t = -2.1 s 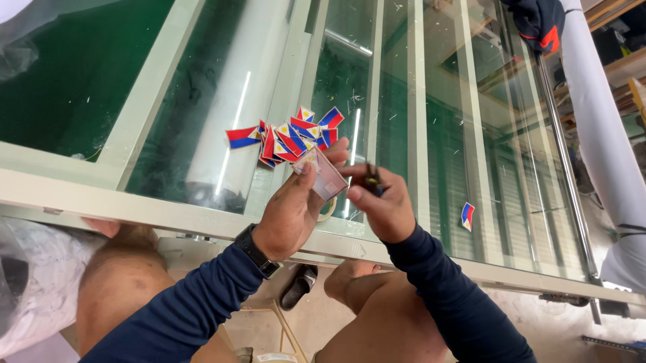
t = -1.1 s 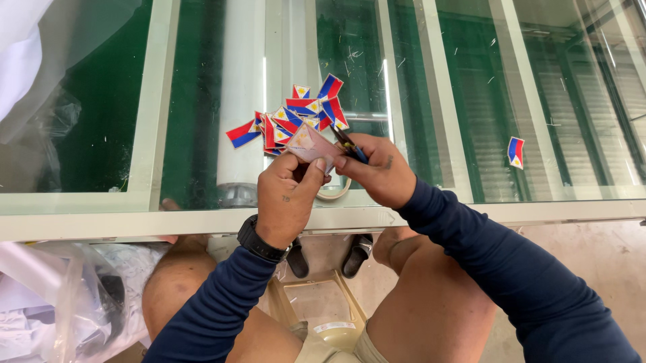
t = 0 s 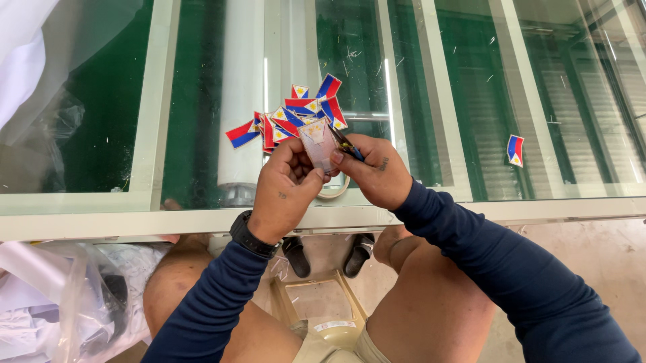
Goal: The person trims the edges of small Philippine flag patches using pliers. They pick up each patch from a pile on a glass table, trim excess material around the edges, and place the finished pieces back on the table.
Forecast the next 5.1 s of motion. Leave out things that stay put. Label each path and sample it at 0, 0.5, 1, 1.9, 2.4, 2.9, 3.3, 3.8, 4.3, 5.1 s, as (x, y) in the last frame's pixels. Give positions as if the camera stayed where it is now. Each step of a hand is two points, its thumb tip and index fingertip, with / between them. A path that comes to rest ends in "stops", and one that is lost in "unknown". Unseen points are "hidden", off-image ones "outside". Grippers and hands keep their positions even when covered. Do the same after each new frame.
Philippine flag patch: (319, 145) (312, 147) (328, 161) (507, 170) (470, 162) (345, 227) (350, 238) (339, 230) (346, 218) (357, 162)
small black thread snips: (346, 144) (341, 140) (338, 143) (542, 157) (488, 149) (378, 211) (382, 212) (387, 212) (378, 200) (395, 160)
left hand: (326, 169)/(323, 148) (319, 164)/(317, 160) (305, 182)/(304, 166) (272, 175)/(266, 165) (291, 183)/(294, 177) (331, 235)/(346, 237) (335, 239)/(345, 246) (330, 239)/(337, 232) (334, 226)/(344, 214) (342, 156)/(359, 155)
right hand: (334, 155)/(329, 161) (325, 156)/(325, 152) (321, 155)/(327, 147) (523, 141)/(518, 146) (463, 156)/(469, 160) (363, 237)/(369, 223) (398, 219)/(416, 233) (379, 228)/(385, 211) (365, 210)/(366, 187) (382, 171)/(394, 140)

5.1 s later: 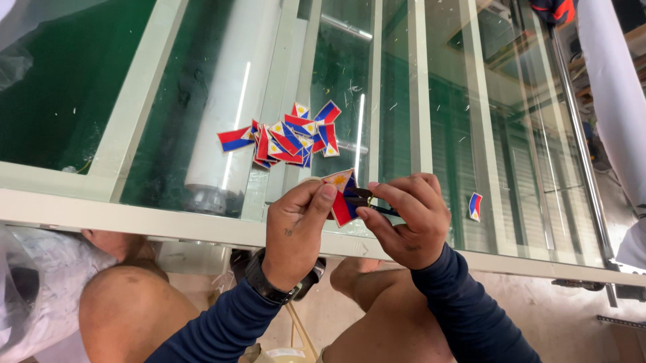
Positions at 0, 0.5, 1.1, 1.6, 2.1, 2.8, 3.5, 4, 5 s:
Philippine flag patch: (341, 197) (347, 205) (355, 216) (342, 219) (340, 223) (334, 217) (340, 228) (339, 215) (338, 216)
small black thread snips: (371, 201) (371, 206) (407, 202) (391, 207) (381, 207) (376, 208) (377, 209) (379, 200) (375, 201)
left hand: (329, 188)/(340, 189) (328, 196)/(352, 203) (341, 205)/(351, 210) (331, 206)/(340, 211) (331, 211)/(340, 208) (326, 203)/(334, 208) (334, 210)/(341, 212) (331, 203)/(336, 199) (330, 206)/(330, 201)
right hand: (358, 207)/(374, 184) (362, 215)/(376, 194) (374, 217)/(395, 186) (375, 215)/(390, 192) (372, 218)/(385, 190) (368, 221)/(377, 190) (370, 221)/(378, 195) (364, 211)/(380, 181) (361, 210)/(377, 182)

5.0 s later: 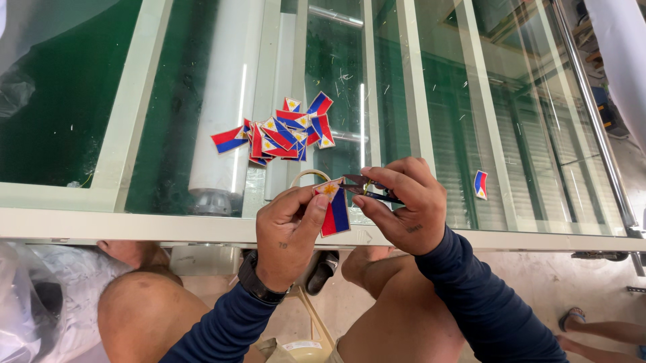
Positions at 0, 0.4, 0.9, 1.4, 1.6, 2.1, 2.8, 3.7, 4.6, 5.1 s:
small black thread snips: (368, 189) (370, 189) (366, 191) (369, 191) (369, 190) (370, 188) (368, 186) (362, 198) (360, 199) (365, 202)
left hand: (323, 198)/(325, 193) (325, 201)/(325, 195) (326, 202)/(326, 197) (327, 202)/(324, 196) (326, 200)/(324, 195) (328, 202)/(326, 195) (335, 206)/(338, 194) (314, 197)/(314, 174) (323, 195)/(327, 179) (323, 196)/(335, 182)
right hand: (356, 198)/(368, 169) (354, 199)/(367, 171) (352, 203)/(365, 173) (355, 200)/(369, 171) (354, 199)/(368, 171) (356, 195)/(369, 169) (359, 189)/(370, 174) (358, 207)/(360, 183) (359, 212)/(357, 184) (362, 214)/(362, 190)

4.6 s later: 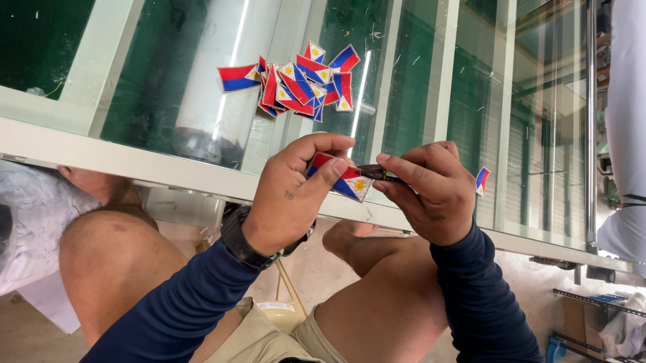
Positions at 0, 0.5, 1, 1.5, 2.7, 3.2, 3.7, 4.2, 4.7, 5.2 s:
Philippine flag patch: (341, 177) (350, 185) (343, 166) (332, 178) (335, 175) (330, 180) (328, 183) (330, 186) (341, 179) (308, 260)
small black thread snips: (382, 173) (385, 178) (380, 160) (371, 155) (409, 136) (374, 162) (373, 163) (369, 166) (380, 165) (396, 251)
left hand: (344, 162)/(349, 144) (343, 163)/(355, 149) (341, 162)/(341, 146) (337, 168)/(342, 155) (327, 162)/(334, 150) (325, 159)/(333, 155) (326, 162)/(332, 160) (330, 164)/(337, 164) (341, 158)/(351, 160) (305, 239)/(314, 243)
right hand: (375, 186)/(383, 156) (378, 189)/(387, 165) (355, 166)/(359, 163) (354, 166)/(350, 169) (413, 140)/(398, 124) (367, 175)/(380, 152) (367, 177)/(380, 152) (367, 178)/(377, 156) (379, 175)/(390, 154) (388, 263)/(397, 242)

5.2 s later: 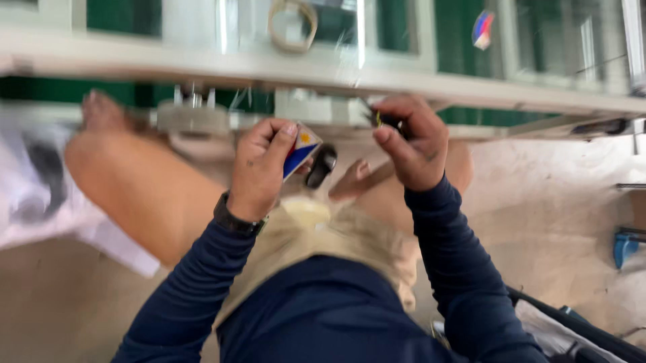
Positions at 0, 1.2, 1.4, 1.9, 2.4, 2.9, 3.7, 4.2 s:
Philippine flag patch: (300, 149) (343, 172) (346, 163) (356, 138) (355, 132) (356, 135) (356, 143) (358, 143)
small black thread snips: (382, 117) (362, 168) (360, 156) (370, 134) (365, 126) (374, 130) (373, 137) (379, 137)
left hand: (290, 127)/(302, 133) (325, 170)/(330, 157) (330, 156)/(338, 144) (341, 139)/(347, 130) (339, 134)/(345, 124) (338, 131)/(345, 121) (335, 138)/(345, 134) (338, 137)/(347, 133)
right hand: (375, 129)/(381, 108) (350, 172)/(367, 152) (352, 163)/(369, 139) (360, 142)/(379, 120) (362, 132)/(374, 117) (365, 137)/(385, 115) (364, 143)/(381, 123) (368, 140)/(382, 124)

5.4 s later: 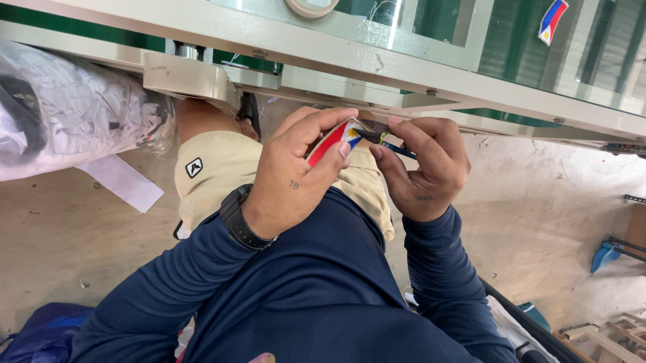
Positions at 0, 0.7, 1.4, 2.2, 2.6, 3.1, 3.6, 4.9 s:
Philippine flag patch: (335, 144) (343, 160) (344, 156) (347, 147) stops
small black thread snips: (384, 140) (384, 146) (382, 140) (380, 142) (378, 142) (375, 160) (374, 149) (377, 140)
left hand: (341, 146)/(353, 111) (348, 148)/(363, 130) (340, 142)/(348, 131) (336, 141)/(348, 122) (338, 144)/(347, 123) (340, 128)/(350, 136) (339, 128)/(348, 134) (342, 136)/(351, 125)
right hand: (370, 143)/(393, 120) (365, 150)/(393, 133) (371, 142)/(387, 130) (370, 150)/(391, 130) (367, 149)/(387, 128) (359, 162)/(384, 148) (366, 158)/(383, 135) (368, 145)/(385, 128)

